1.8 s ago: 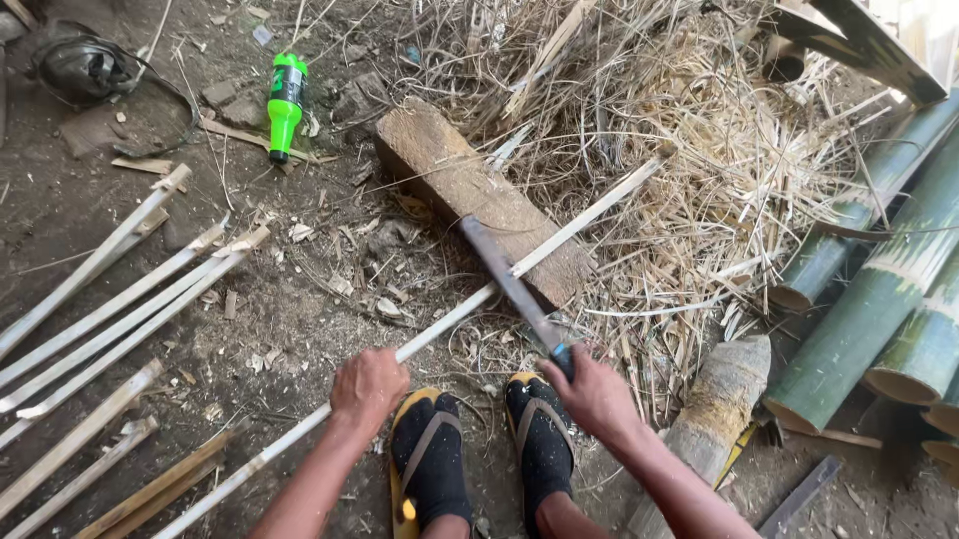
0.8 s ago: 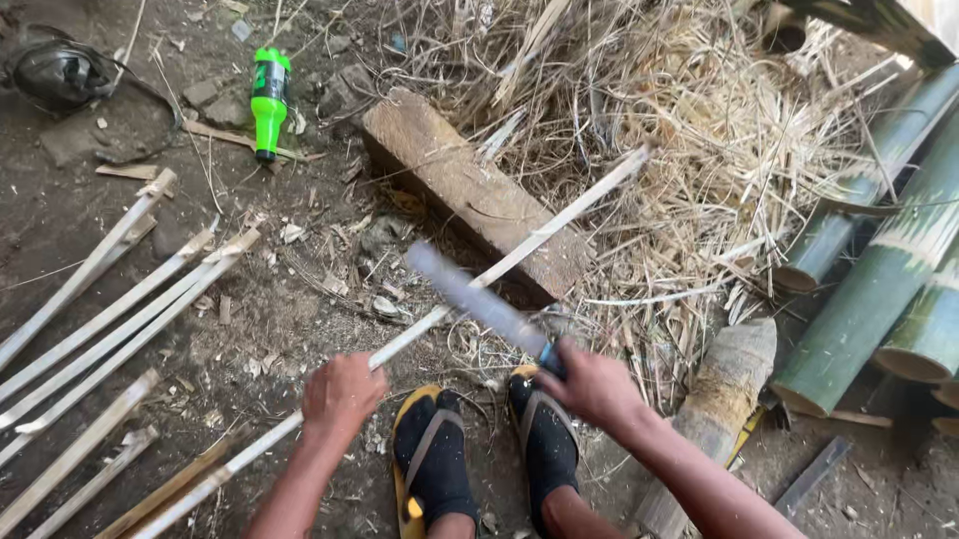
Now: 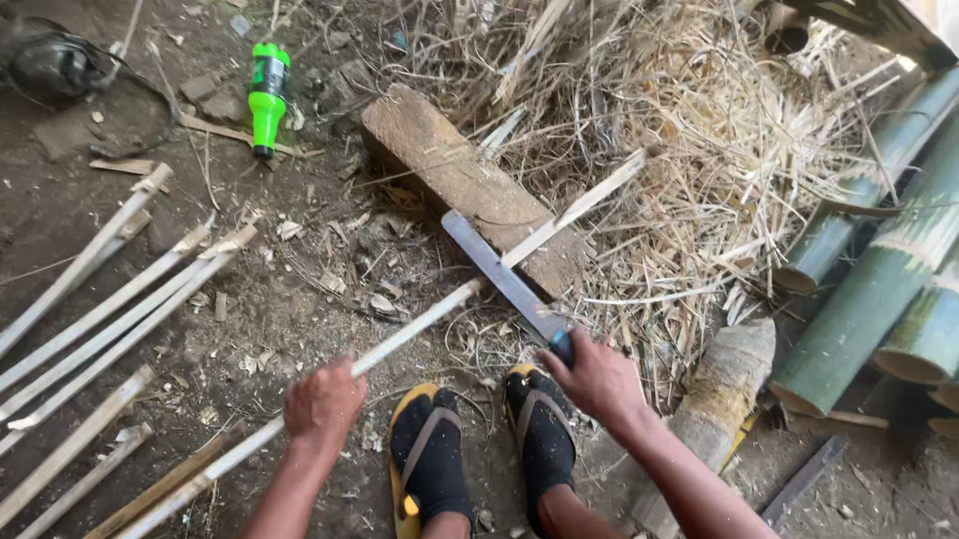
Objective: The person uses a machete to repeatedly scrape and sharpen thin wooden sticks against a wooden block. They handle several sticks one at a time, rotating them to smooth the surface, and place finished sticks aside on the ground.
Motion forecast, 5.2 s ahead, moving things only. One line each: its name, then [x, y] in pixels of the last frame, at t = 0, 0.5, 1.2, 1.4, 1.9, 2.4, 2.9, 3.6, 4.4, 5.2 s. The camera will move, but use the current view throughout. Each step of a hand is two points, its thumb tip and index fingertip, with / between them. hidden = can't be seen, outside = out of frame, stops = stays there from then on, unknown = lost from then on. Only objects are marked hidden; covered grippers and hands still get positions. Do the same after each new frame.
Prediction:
machete with dark handle: [509, 284] [590, 236] [513, 292] [527, 278] [538, 284] [553, 296] [549, 294] [536, 280] [539, 282] [473, 340]
thin pale bamboo stick: [382, 350] [367, 366] [353, 389] [338, 382] [330, 400] [257, 58] [323, 40] [336, 54] [395, 345] [438, 335]
left hand: [346, 372]/[343, 370] [324, 396]/[320, 389] [348, 387]/[346, 391] [349, 391]/[349, 387] [437, 318]/[453, 318] [492, 173]/[501, 191] [507, 180]/[521, 202] [504, 151]/[509, 155] [436, 324]/[451, 330] [427, 354]/[428, 364]
right hand: [538, 354]/[569, 351] [605, 305]/[634, 312] [542, 351]/[567, 346] [554, 362]/[572, 335] [558, 352]/[587, 348] [564, 355]/[573, 354] [551, 372]/[564, 362] [563, 377]/[573, 349] [569, 366]/[591, 329] [536, 371]/[565, 360]

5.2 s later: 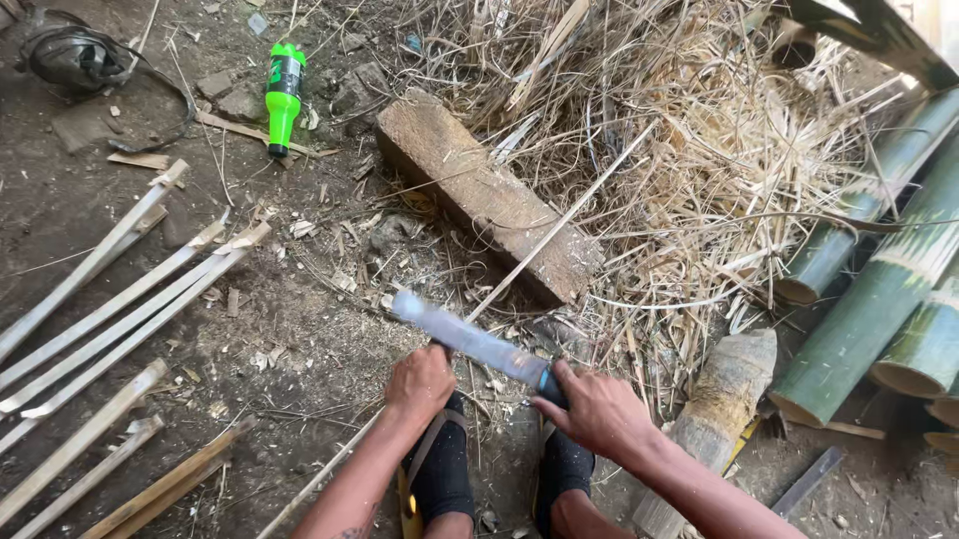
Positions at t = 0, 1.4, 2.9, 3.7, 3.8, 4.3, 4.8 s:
machete with dark handle: [482, 346] [601, 248] [478, 359] [541, 294] [557, 286] [542, 291] [503, 309]
thin pale bamboo stick: [447, 338] [367, 380] [409, 361] [378, 379] [376, 384] [421, 353] [438, 341]
left hand: [434, 356]/[435, 366] [304, 437]/[300, 443] [389, 390]/[382, 407] [328, 427]/[320, 448] [327, 428]/[320, 448] [402, 367]/[395, 376] [424, 357]/[420, 355]
right hand: [544, 381]/[573, 371] [627, 314]/[649, 318] [545, 403]/[565, 380] [601, 339]/[622, 334] [607, 339]/[628, 328] [576, 363]/[603, 347] [540, 383]/[565, 376]

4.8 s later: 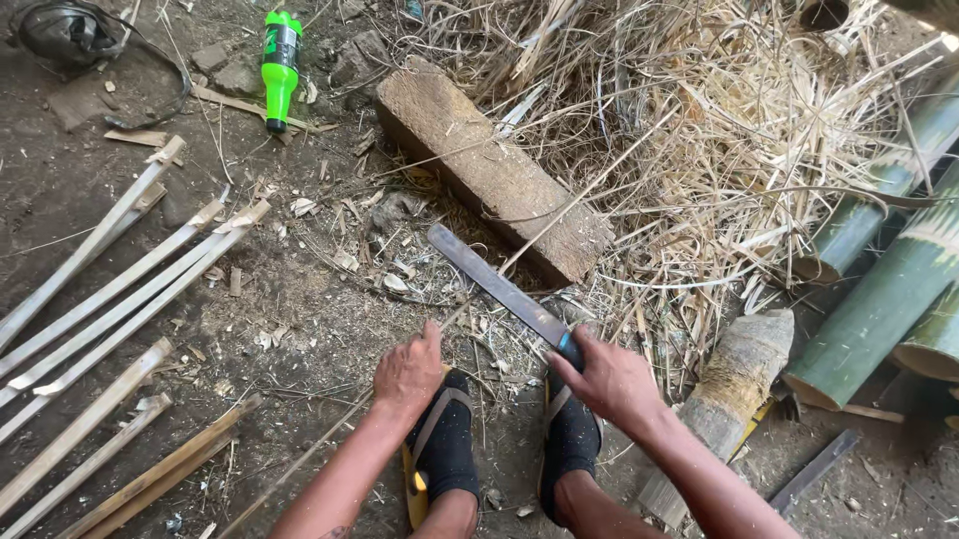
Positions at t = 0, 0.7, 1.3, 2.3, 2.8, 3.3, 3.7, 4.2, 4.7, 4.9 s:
machete with dark handle: [506, 293] [572, 247] [565, 241] [489, 327] [560, 260] [427, 285] [293, 351] [174, 429] [265, 415] [271, 412]
thin pale bamboo stick: [442, 326] [402, 356] [387, 357] [372, 376] [257, 456] [194, 536] outside outside outside outside
long pale bamboo strip: [88, 246] [88, 246] [88, 246] [88, 246] [88, 246] [88, 246] [88, 246] [88, 246] [88, 246] outside
left hand: [427, 343]/[424, 341] [356, 392]/[359, 390] [331, 405]/[324, 429] [395, 352]/[388, 359] [455, 318]/[448, 290] [391, 372]/[387, 360] [309, 452]/[302, 469] [262, 501]/[212, 457] [48, 404]/outside [59, 361]/outside
right hand: [543, 367]/[569, 361] [603, 313]/[631, 317] [600, 310]/[629, 314] [553, 384]/[577, 367] [556, 330]/[556, 343] [460, 381]/[478, 370] [381, 414]/[399, 379] [216, 495]/[247, 478] [298, 469]/[323, 464] [311, 473]/[331, 466]

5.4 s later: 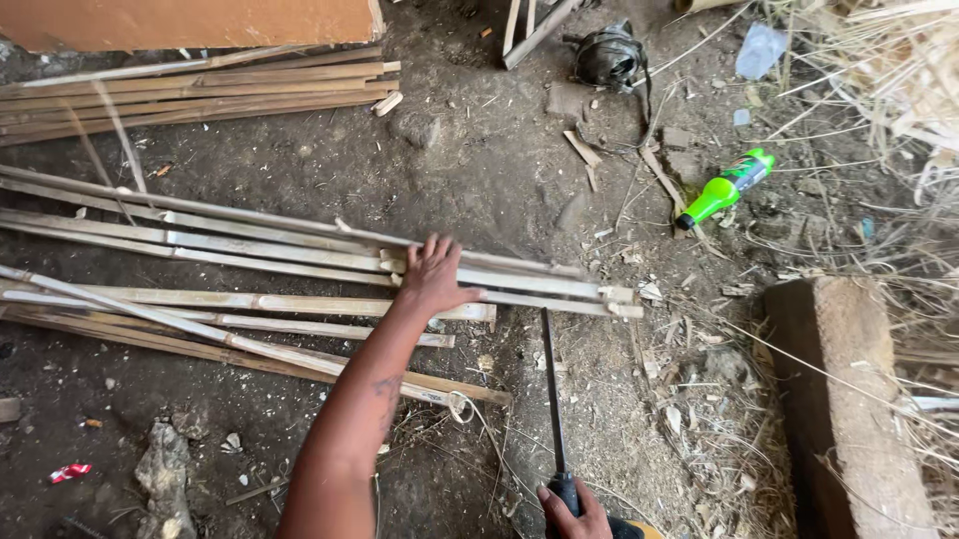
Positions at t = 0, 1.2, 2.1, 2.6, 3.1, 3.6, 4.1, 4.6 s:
machete with dark handle: [554, 419] outside outside outside outside outside [879, 501] [874, 512]
long pale bamboo strip: [292, 222] outside [934, 456] outside [903, 504] [867, 485] [899, 491] [882, 494]
left hand: [481, 299]/[456, 242] [760, 523]/[782, 449] [728, 407]/[716, 402] [704, 524]/[723, 439] [749, 433]/[734, 437] [660, 430]/[646, 425] [667, 427]/[654, 429] [669, 434]/[647, 438]
right hand: [543, 499]/[547, 487] outside outside outside outside outside outside outside

